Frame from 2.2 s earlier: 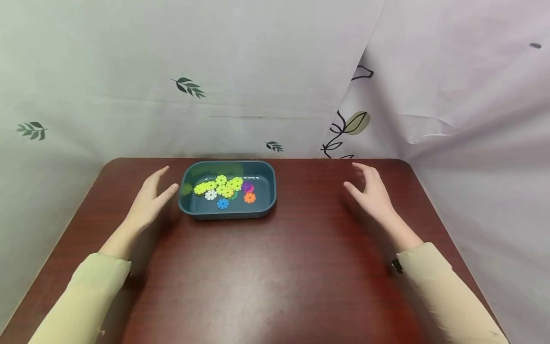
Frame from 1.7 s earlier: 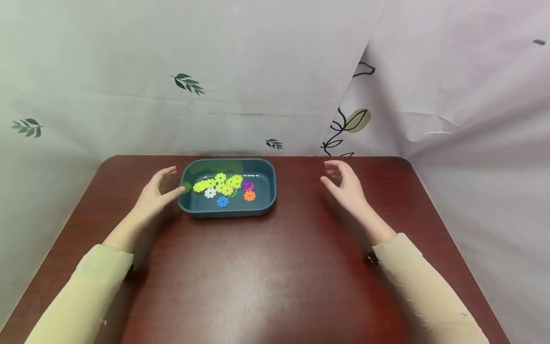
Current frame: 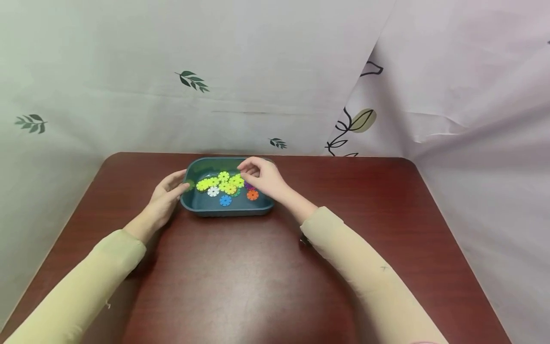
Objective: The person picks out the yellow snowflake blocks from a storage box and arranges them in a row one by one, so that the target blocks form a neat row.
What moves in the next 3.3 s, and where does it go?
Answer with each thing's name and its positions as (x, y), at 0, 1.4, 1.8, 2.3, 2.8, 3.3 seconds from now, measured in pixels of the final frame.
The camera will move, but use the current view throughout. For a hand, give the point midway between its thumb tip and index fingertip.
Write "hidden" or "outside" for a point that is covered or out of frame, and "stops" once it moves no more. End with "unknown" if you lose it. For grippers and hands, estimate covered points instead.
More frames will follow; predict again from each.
yellow snowflake block: (230, 189) (230, 188) (230, 188) (230, 188) (236, 181) (258, 169)
right hand: (234, 173) (222, 189) (222, 189) (221, 185) (228, 177) (250, 165)

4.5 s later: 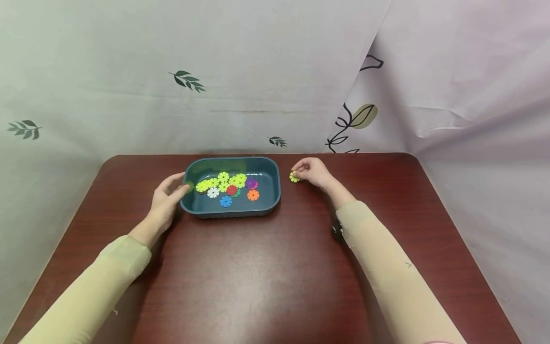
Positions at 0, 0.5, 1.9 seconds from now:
right hand: (290, 174) (286, 177) (268, 152)

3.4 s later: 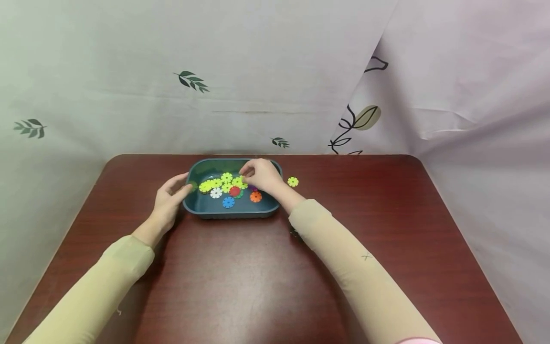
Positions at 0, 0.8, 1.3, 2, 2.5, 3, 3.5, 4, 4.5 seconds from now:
yellow snowflake block: (242, 181) (243, 181) (245, 178) (251, 167) (281, 160) (298, 170) (303, 179) stops
right hand: (235, 177) (236, 181) (235, 178) (245, 164) (276, 156) (294, 166) (300, 175) stops

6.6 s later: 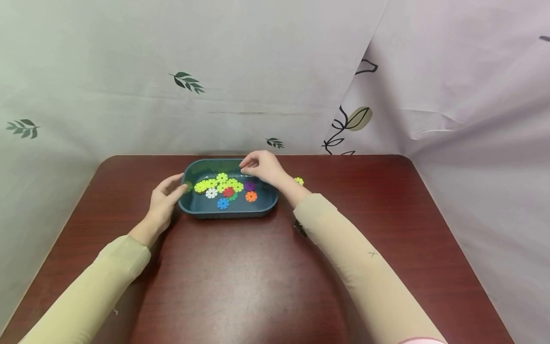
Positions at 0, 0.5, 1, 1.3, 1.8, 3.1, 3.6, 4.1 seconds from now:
yellow snowflake block: (232, 183) (232, 183) (232, 183) (232, 183) (233, 185) (234, 182) (233, 172) (255, 161)
right hand: (236, 169) (228, 177) (225, 181) (224, 182) (226, 185) (223, 182) (228, 169) (251, 156)

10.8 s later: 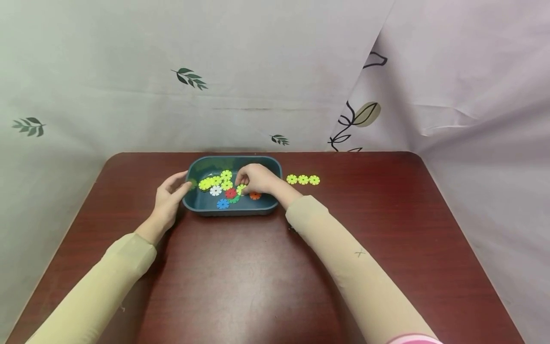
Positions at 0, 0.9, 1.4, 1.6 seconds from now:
yellow snowflake block: (242, 189) (245, 181) (261, 172) (269, 169)
right hand: (233, 191) (235, 181) (253, 169) (262, 165)

